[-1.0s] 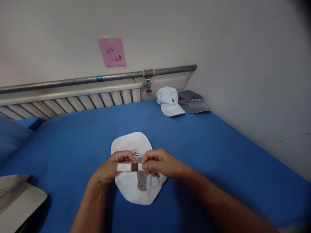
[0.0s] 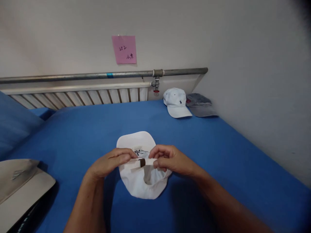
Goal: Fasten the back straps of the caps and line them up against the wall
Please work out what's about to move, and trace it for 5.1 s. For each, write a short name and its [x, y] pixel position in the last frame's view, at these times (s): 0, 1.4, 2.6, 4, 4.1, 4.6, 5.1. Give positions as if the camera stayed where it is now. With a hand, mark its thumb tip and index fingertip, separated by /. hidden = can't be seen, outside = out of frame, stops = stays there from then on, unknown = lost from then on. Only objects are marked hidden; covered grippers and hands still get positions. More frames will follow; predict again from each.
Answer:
white CK baseball cap: [142, 165] [142, 166] [146, 165] [142, 176] [141, 176] [146, 167] [146, 157]
left hand: [133, 155]/[137, 161] [146, 171]/[144, 177] [139, 164]/[135, 169] [122, 139]/[121, 143] [120, 140]/[118, 143] [132, 143]/[129, 140] [134, 145]/[133, 142]
right hand: [154, 165]/[150, 159] [144, 172]/[149, 173] [164, 165]/[162, 159] [159, 146]/[158, 144] [155, 150]/[153, 144] [160, 144]/[158, 142] [162, 141]/[161, 138]

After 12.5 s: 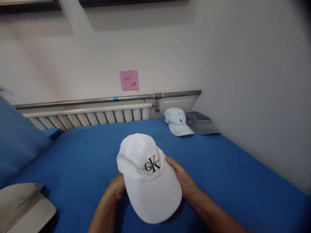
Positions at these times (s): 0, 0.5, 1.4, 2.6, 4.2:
white CK baseball cap: [148, 176] [162, 151] [149, 157] [135, 161] [127, 166]
left hand: [138, 163]/[141, 163] [152, 166]/[149, 157] [145, 167]/[145, 162] [123, 157]/[117, 149] [124, 156]/[126, 154]
right hand: [165, 157]/[160, 160] [175, 152]/[172, 153] [167, 158]/[168, 148] [161, 174]/[165, 184] [157, 186]/[148, 177]

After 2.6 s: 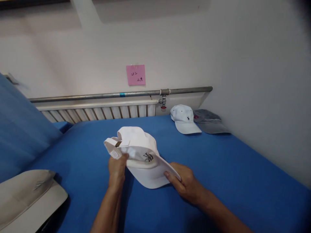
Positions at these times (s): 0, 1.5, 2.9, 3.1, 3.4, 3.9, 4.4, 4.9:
white CK baseball cap: [141, 157] [133, 161] [147, 162] [147, 158] [156, 167] [160, 167] [158, 168] [155, 178]
left hand: [128, 151]/[123, 144] [130, 151]/[132, 149] unknown
right hand: [167, 171]/[170, 180] [162, 182]/[154, 173] [172, 166]/[170, 162] [174, 157]/[176, 159] [189, 142]/[182, 144] [179, 150]/[176, 145] [176, 176]/[172, 170] [172, 174]/[171, 173]

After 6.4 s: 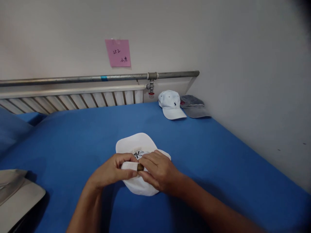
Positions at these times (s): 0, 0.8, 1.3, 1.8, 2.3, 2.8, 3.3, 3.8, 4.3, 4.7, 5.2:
white CK baseball cap: [140, 164] [139, 164] [140, 164] [141, 164] [142, 168] [140, 168] [140, 172] [137, 171] [135, 173] [136, 172] [145, 167]
left hand: [138, 174]/[138, 170] [135, 167]/[136, 167] [135, 162]/[131, 169] [134, 162]/[128, 170] [132, 170]/[134, 173] [133, 169]/[130, 174] [129, 174]/[128, 177] [124, 167]/[123, 173] [122, 176]/[122, 178] [115, 152]/[118, 153] [120, 165]/[128, 154]
right hand: [140, 171]/[139, 167] [147, 167]/[145, 166] [150, 163]/[151, 164] [152, 161]/[153, 161] [157, 160]/[156, 157] [158, 157]/[157, 155] [156, 158]/[155, 157] [156, 169]/[152, 163] [154, 171]/[154, 172] [158, 167]/[156, 167] [171, 150]/[168, 150]

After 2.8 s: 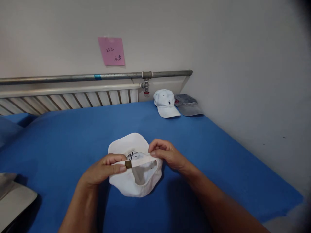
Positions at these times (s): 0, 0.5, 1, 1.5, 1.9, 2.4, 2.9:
white CK baseball cap: [134, 165] [134, 169] [131, 168] [129, 171] [130, 170] [139, 165] [150, 159]
left hand: [127, 167]/[125, 172] [122, 171]/[123, 175] [118, 165]/[117, 171] [115, 174]/[116, 176] [109, 151]/[112, 152] [115, 164]/[123, 152] [134, 165]/[142, 160]
right hand: [151, 154]/[151, 152] [149, 155]/[149, 154] [150, 165]/[146, 160] [148, 167]/[148, 169] [151, 163]/[150, 163] [164, 147]/[161, 147] [171, 133]/[169, 134]

